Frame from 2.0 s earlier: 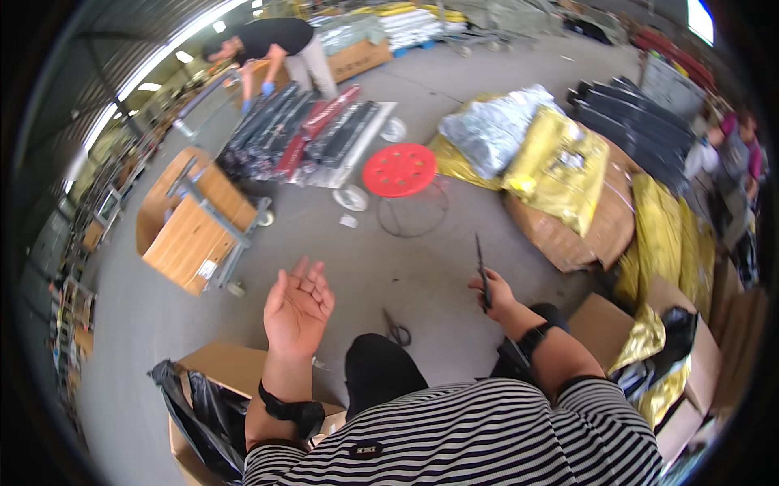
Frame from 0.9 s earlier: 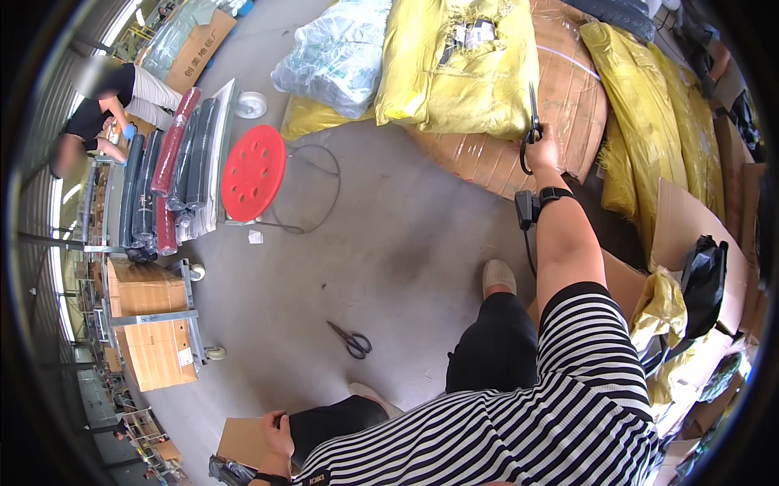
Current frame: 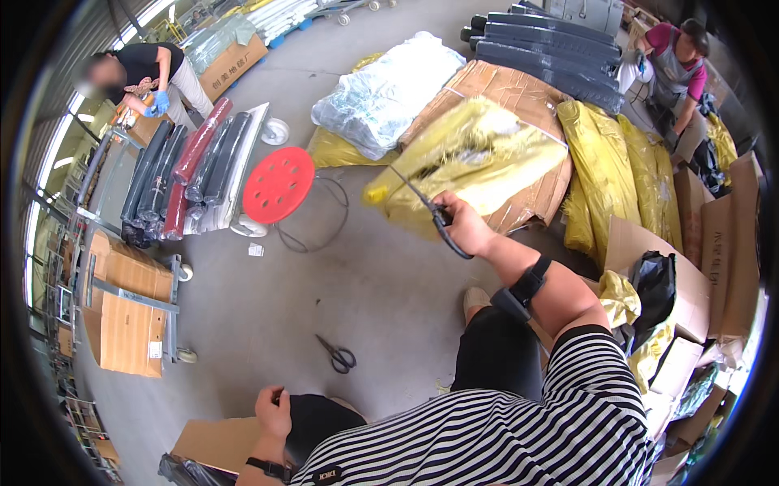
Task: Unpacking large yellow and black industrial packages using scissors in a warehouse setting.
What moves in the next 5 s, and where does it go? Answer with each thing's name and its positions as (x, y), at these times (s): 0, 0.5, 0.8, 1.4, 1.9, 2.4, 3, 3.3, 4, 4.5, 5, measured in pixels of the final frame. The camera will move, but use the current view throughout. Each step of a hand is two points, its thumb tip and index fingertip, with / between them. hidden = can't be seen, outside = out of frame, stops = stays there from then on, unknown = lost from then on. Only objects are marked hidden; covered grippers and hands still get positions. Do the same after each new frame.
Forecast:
large black scissors: (436, 213) (428, 269) (404, 229) (459, 176) (488, 224) (385, 268) (335, 361) (320, 350) (306, 320) (341, 367) (351, 320)
yellow woven sack: (469, 164) (391, 323) (370, 317) (353, 313) (348, 318) (349, 319) (337, 286) (338, 289) (334, 310) (338, 320) (340, 324)
left hand: (283, 392)/(280, 388) (352, 375)/(318, 327) (335, 356)/(303, 319) (311, 374)/(266, 346) (306, 334)/(270, 300) (301, 318)/(292, 306) (266, 281)/(263, 281) (269, 288)/(265, 288) (268, 294)/(266, 294) (273, 306)/(271, 306) (276, 297)/(276, 295)
right hand: (435, 226)/(432, 207) (418, 309)/(407, 271) (378, 255)/(382, 215) (431, 166)/(437, 163) (458, 228)/(470, 212) (360, 278)/(369, 259) (329, 361)/(332, 361) (313, 340)/(325, 365) (296, 316)/(305, 326) (341, 363)/(341, 374) (373, 347)/(358, 302)

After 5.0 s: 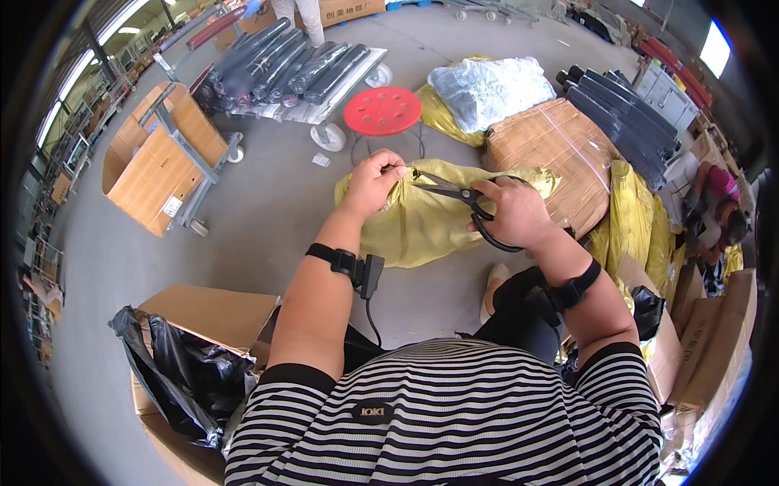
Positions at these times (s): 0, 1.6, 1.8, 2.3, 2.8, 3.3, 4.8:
large black scissors: (469, 197) (493, 151) (480, 136) (460, 152) (444, 158) (420, 172) (412, 213)
yellow woven sack: (428, 216) (427, 202) (424, 201) (418, 191) (418, 194) (412, 201) (429, 184)
left hand: (402, 165)/(400, 165) (393, 162)/(414, 148) (397, 187)/(404, 171) (384, 157)/(386, 150) (395, 166)/(397, 161) (405, 169)/(405, 163) (399, 160)/(400, 158)
right hand: (474, 224)/(480, 186) (479, 155)/(481, 157) (469, 141)/(469, 133) (453, 166)/(460, 144) (464, 152)/(453, 143) (444, 169)/(440, 157) (426, 198)/(429, 196)

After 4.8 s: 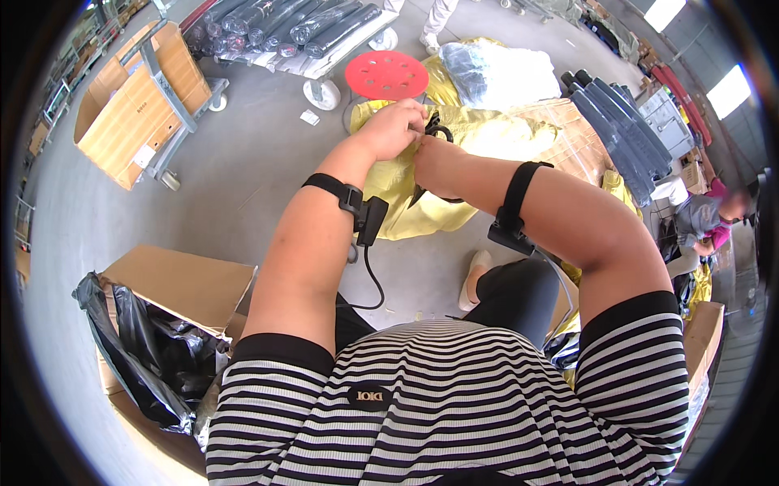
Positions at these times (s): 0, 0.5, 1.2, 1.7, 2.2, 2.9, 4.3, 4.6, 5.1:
large black scissors: (419, 191) (424, 199) (416, 206) (427, 188) (409, 196) (412, 197) (405, 216) (396, 232) (399, 232)
yellow woven sack: (444, 164) (443, 163) (445, 161) (446, 156) (448, 152) (434, 147) (438, 133) (417, 141) (423, 142)
left hand: (415, 133)/(417, 130) (413, 131)/(412, 128) (410, 130)/(408, 128) (405, 144)/(410, 138) (395, 176)/(391, 178) (393, 184)/(393, 186) (398, 173)/(399, 175) (381, 184)/(382, 184) (388, 184)/(387, 181)
right hand: (436, 178)/(439, 176) (450, 208)/(452, 207) (435, 209)/(433, 204) (446, 197)/(444, 189) (429, 202)/(427, 197) (432, 200)/(428, 191) (407, 202)/(399, 190) (395, 224)/(390, 218) (411, 231)/(403, 219)

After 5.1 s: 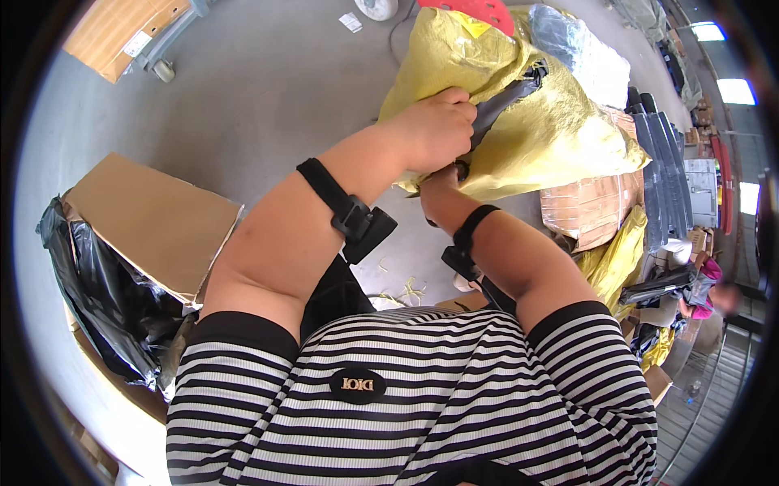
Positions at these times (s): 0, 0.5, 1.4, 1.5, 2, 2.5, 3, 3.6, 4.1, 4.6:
large black scissors: (424, 194) (424, 204) (425, 218) (428, 216) (443, 198) (453, 220) (577, 282) (614, 221) (590, 204) (586, 174)
yellow woven sack: (511, 122) (508, 117) (513, 107) (507, 106) (521, 124) (547, 188) (527, 220) (547, 224) (553, 219) (541, 199)
long dark gray plastic package: hidden hidden hidden hidden hidden hidden (551, 253) (565, 279) (554, 301) (527, 362)
left hand: (447, 153)/(447, 149) (449, 153)/(449, 150) (446, 177)/(444, 178) (439, 181)/(436, 179) (433, 202)/(430, 200) (497, 144)/(519, 130) (520, 136)/(533, 131) (516, 164)/(504, 155) (515, 180)/(518, 166) (486, 125)/(478, 104)

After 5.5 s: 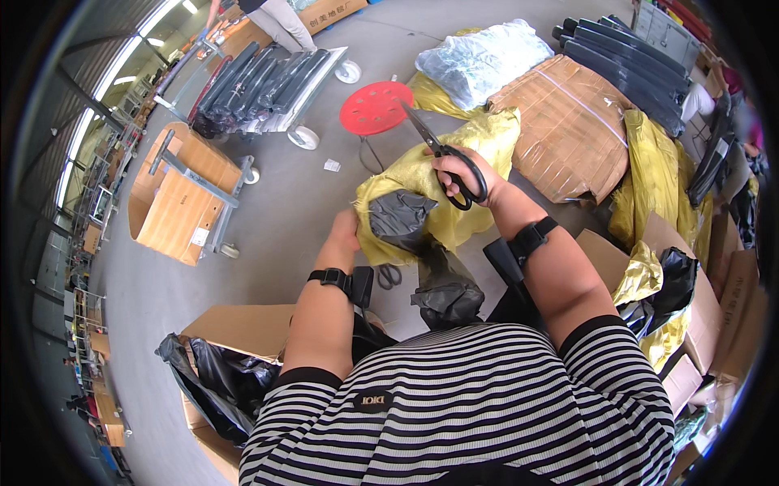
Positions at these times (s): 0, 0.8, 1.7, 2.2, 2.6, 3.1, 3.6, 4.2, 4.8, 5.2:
large black scissors: (441, 152) (464, 141) (488, 114) (472, 137) (466, 171) (509, 147) (539, 163) (473, 260) (463, 188) (450, 209)
yellow woven sack: (436, 194) (417, 194) (424, 194) (417, 191) (417, 190) (436, 186) (463, 196) (396, 227) stops
long dark gray plastic package: (447, 292) (447, 292) (447, 292) (447, 292) (447, 292) (447, 292) (447, 292) (449, 286) (408, 220) (399, 229)
long dark gray plastic package: (399, 219) (404, 281) (404, 281) (404, 281) (404, 281) (404, 281) (404, 281) (395, 276) (377, 180) (429, 307)
long dark gray plastic package: hidden hidden (380, 226) (376, 238) (376, 238) (389, 230) (386, 226) (321, 262) stops
left hand: (365, 198)/(377, 197) (389, 219)/(386, 208) (374, 215)/(383, 194) (390, 188)/(387, 182) (402, 193)/(406, 175) (405, 217)/(401, 180) (369, 214)/(351, 188) (372, 260)/(403, 268) (348, 192)/(366, 185) (383, 219)/(370, 208)
right hand: (437, 158)/(427, 154) (453, 152)/(446, 135) (483, 117)/(491, 104) (453, 139)/(450, 136) (451, 168)/(447, 167) (507, 146)/(508, 143) (537, 156)/(536, 159) (461, 272)/(464, 266) (443, 196)/(447, 184) (433, 206)/(439, 205)

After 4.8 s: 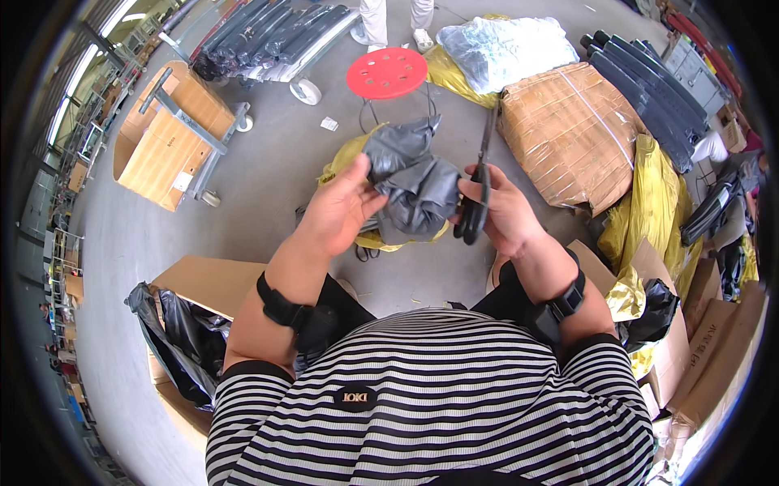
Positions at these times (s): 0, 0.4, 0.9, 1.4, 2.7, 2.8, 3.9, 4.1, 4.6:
large black scissors: (481, 176) (458, 193) (480, 226) (514, 207) (530, 244) (531, 242) (532, 227) (523, 217) (504, 197)
long dark gray plastic package: (422, 198) (405, 204) (474, 114) (451, 191) (488, 243) (489, 241) (493, 240) stops
long dark gray plastic package: (399, 148) (424, 293) stops
left hand: (361, 153)/(379, 150) (389, 189)/(377, 175) outside (441, 158)/(431, 153) (495, 213)/(487, 203) (496, 213)/(488, 203) (489, 189)/(487, 190) (491, 192)/(490, 193) (480, 203)/(479, 202)
right hand: (461, 180)/(464, 168) (443, 186)/(447, 186) (497, 191)/(473, 207) (518, 185)/(507, 186) (537, 277)/(548, 240) (537, 274)/(548, 237) (537, 266)/(553, 235) (535, 252)/(543, 226) (515, 211)/(515, 198)

